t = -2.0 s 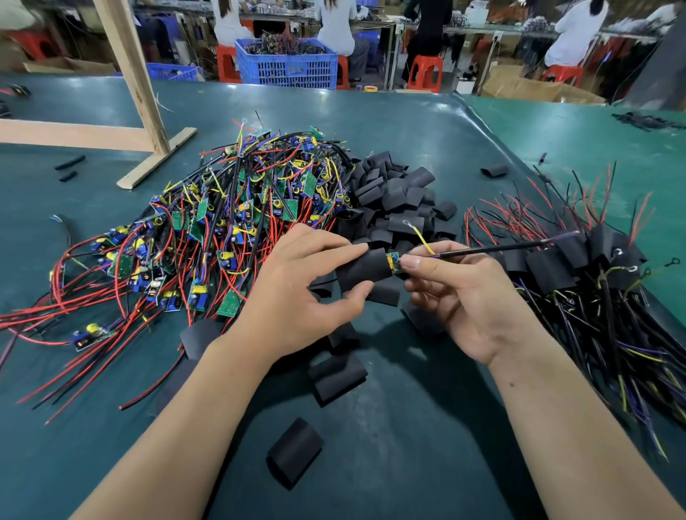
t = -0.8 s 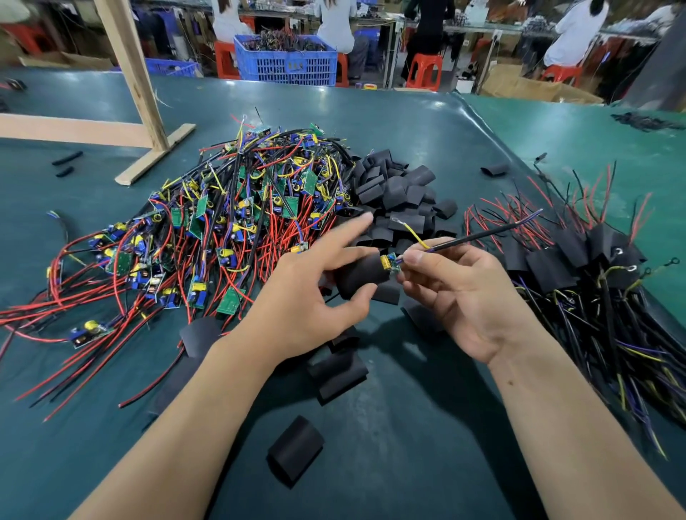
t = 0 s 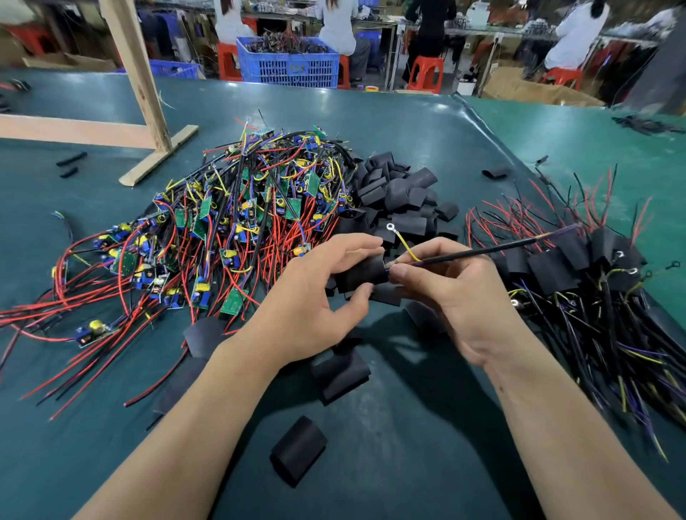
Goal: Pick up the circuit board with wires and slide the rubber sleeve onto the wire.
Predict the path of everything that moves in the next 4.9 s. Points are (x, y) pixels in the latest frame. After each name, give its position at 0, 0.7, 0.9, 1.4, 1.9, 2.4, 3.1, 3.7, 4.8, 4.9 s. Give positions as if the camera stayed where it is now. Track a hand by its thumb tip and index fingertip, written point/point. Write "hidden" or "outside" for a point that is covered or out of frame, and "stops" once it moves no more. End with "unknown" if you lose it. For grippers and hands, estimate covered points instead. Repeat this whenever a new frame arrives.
circuit board with wires: (390, 267) (399, 258) (401, 264) (402, 261) (401, 266) (398, 266) (508, 214) hidden hidden hidden
black rubber sleeve: (360, 273) (373, 264) (377, 267) (376, 263) (374, 269) (372, 269) (494, 206) hidden hidden hidden
left hand: (365, 286)/(376, 239) (366, 284)/(363, 241) (368, 287)/(366, 246) (371, 288)/(358, 235) (368, 286)/(361, 248) (366, 284)/(359, 245) (324, 229)/(318, 206) (332, 254)/(330, 242) (259, 252)/(257, 232) (259, 242)/(261, 225)
right hand: (389, 272)/(400, 265) (403, 263)/(397, 257) (402, 264)/(398, 259) (416, 248)/(410, 250) (414, 250)/(408, 253) (405, 253)/(390, 256) (499, 207)/(489, 232) (557, 239)/(530, 236) (403, 256)/(397, 276) (398, 263)/(394, 281)

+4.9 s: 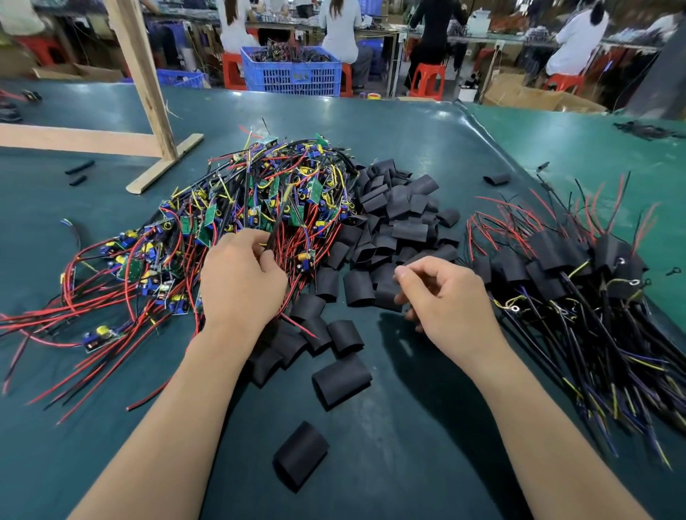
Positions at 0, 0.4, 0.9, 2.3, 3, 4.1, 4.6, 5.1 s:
circuit board with wires: (260, 268) (303, 301) (339, 272) (428, 253) (466, 231) (481, 241) (466, 242) (467, 248)
black rubber sleeve: hidden hidden hidden hidden (336, 303) (487, 180) stops
left hand: (263, 250)/(265, 232) (315, 243)/(312, 220) (364, 267)/(363, 245) (344, 276)/(341, 271) (355, 301)/(364, 282) (346, 279)/(339, 235) (341, 281)/(338, 242) (339, 277)/(335, 241)
right hand: (400, 269)/(396, 287) (389, 274)/(385, 285) (374, 271)/(365, 265) (441, 237)/(434, 238) (469, 232)/(474, 220) (479, 232)/(480, 224) (463, 235)/(463, 227) (463, 240)/(464, 231)

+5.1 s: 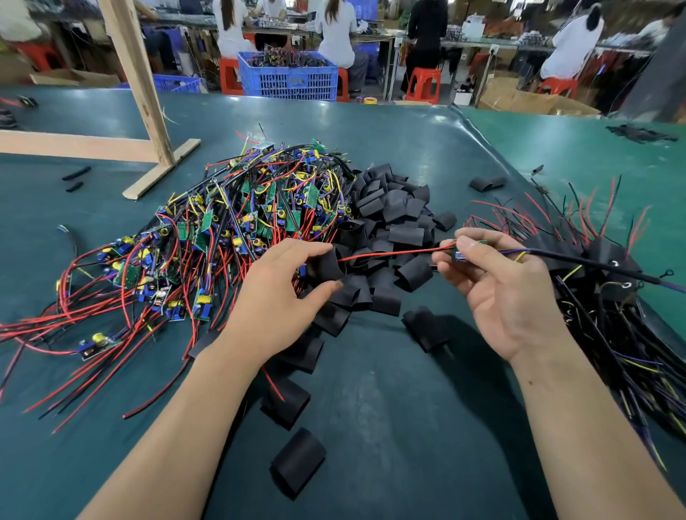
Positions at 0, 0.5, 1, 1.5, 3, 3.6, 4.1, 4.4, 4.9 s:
circuit board with wires: (463, 252) (460, 252) (481, 247) (471, 259) (412, 270) (379, 272) stops
black rubber sleeve: (324, 266) (328, 268) (332, 268) (331, 268) (347, 284) (348, 280) stops
left hand: (335, 281)/(331, 246) (339, 285)/(335, 248) (345, 286)/(339, 249) (345, 282)/(337, 245) (356, 302)/(352, 261) (354, 299)/(351, 259) (357, 289)/(353, 250) (359, 291)/(356, 255) (359, 289)/(358, 256)
right hand: (458, 244)/(460, 235) (451, 244)/(451, 235) (456, 249)/(466, 229) (436, 261)/(449, 250) (410, 264)/(400, 260) (392, 272)/(390, 263) (393, 273)/(400, 270) (389, 275)/(397, 273) (389, 280)/(402, 282)

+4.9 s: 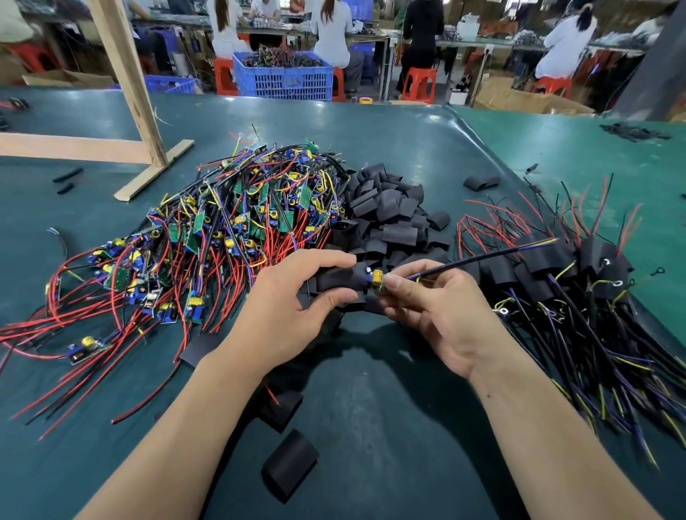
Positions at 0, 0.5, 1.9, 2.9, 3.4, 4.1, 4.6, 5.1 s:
circuit board with wires: (374, 277) (371, 283) (374, 280) (374, 279) (372, 276) (383, 255) (364, 270) (370, 269)
black rubber sleeve: (342, 279) (342, 289) (353, 280) (356, 280) (353, 277) (379, 254) (359, 269) (365, 268)
left hand: (351, 290)/(349, 257) (357, 295)/(360, 269) (352, 298)/(341, 259) (356, 299)/(342, 259) (350, 292)/(337, 253) (353, 265)/(338, 300) (356, 271)/(355, 286) (354, 266)/(363, 286)
right hand: (381, 281)/(393, 282) (378, 292)/(382, 281) (383, 276)/(386, 274) (386, 278)/(387, 275) (385, 273)/(379, 270) (390, 261)/(393, 269) (366, 278)/(367, 293) (370, 275)/(369, 298)

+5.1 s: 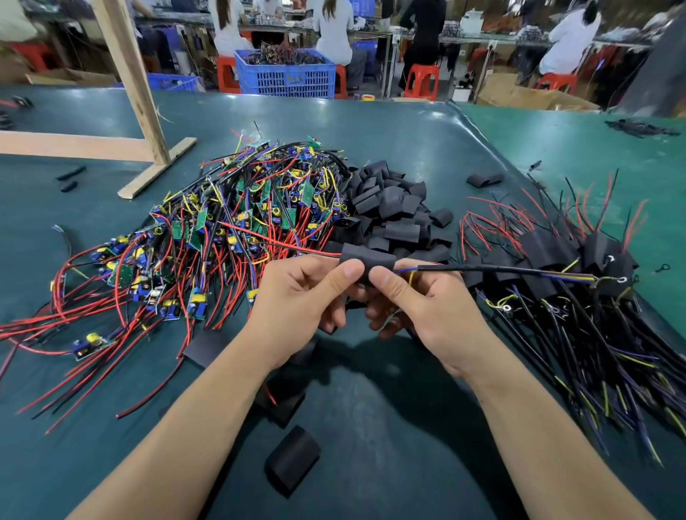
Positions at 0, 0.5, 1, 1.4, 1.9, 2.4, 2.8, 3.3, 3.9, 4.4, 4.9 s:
circuit board with wires: (373, 264) (559, 235) (556, 256) (556, 256) (556, 256) (556, 256) (556, 256) hidden hidden hidden hidden
black rubber sleeve: (368, 263) (555, 230) (557, 254) stops
circuit board with wires: hidden hidden hidden hidden (270, 302) (270, 304) (329, 301) (444, 241) (457, 245) (462, 238) (472, 246)
black rubber sleeve: hidden hidden (293, 347) (293, 347) (293, 347) (293, 347) (293, 347) (293, 347) (297, 343) (301, 335) (319, 268)
left hand: (356, 261)/(365, 281) (337, 264)/(355, 265) (320, 252)/(336, 256) (280, 259)/(264, 238) (252, 230)/(251, 242) (257, 249)/(255, 255) (320, 233)/(319, 242) (328, 295)/(318, 299) (302, 359)/(312, 329) (322, 351)/(325, 323) (342, 287)/(334, 246)
right hand: (373, 270)/(371, 293) (566, 225)/(548, 249) (522, 227)/(495, 238) (425, 242)/(413, 261) (417, 245)/(406, 266) (409, 251)/(399, 273) (342, 299)/(333, 278) (452, 229)/(446, 226) (470, 229)/(459, 229) (446, 239)/(460, 223) (442, 240)/(453, 228)

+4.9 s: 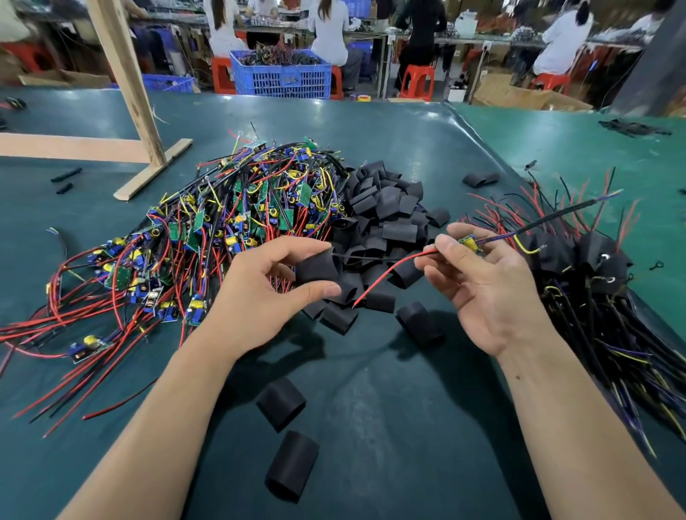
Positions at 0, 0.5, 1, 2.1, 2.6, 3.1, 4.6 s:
circuit board with wires: (469, 246) (470, 252) (466, 256) (465, 253) (387, 270) (376, 270) (361, 265)
black rubber sleeve: (317, 269) (320, 275) (335, 296) (333, 291) (339, 279) (345, 280) (337, 270)
left hand: (340, 288)/(332, 247) (340, 295)/(336, 254) (351, 320)/(353, 275) (350, 311)/(350, 272) (355, 295)/(348, 255) (363, 297)/(353, 257) (353, 283)/(342, 248)
right hand: (439, 240)/(450, 228) (437, 245)/(452, 240) (430, 251)/(445, 244) (430, 246)/(447, 242) (398, 250)/(374, 255) (385, 254)/(387, 253) (372, 261)/(371, 255)

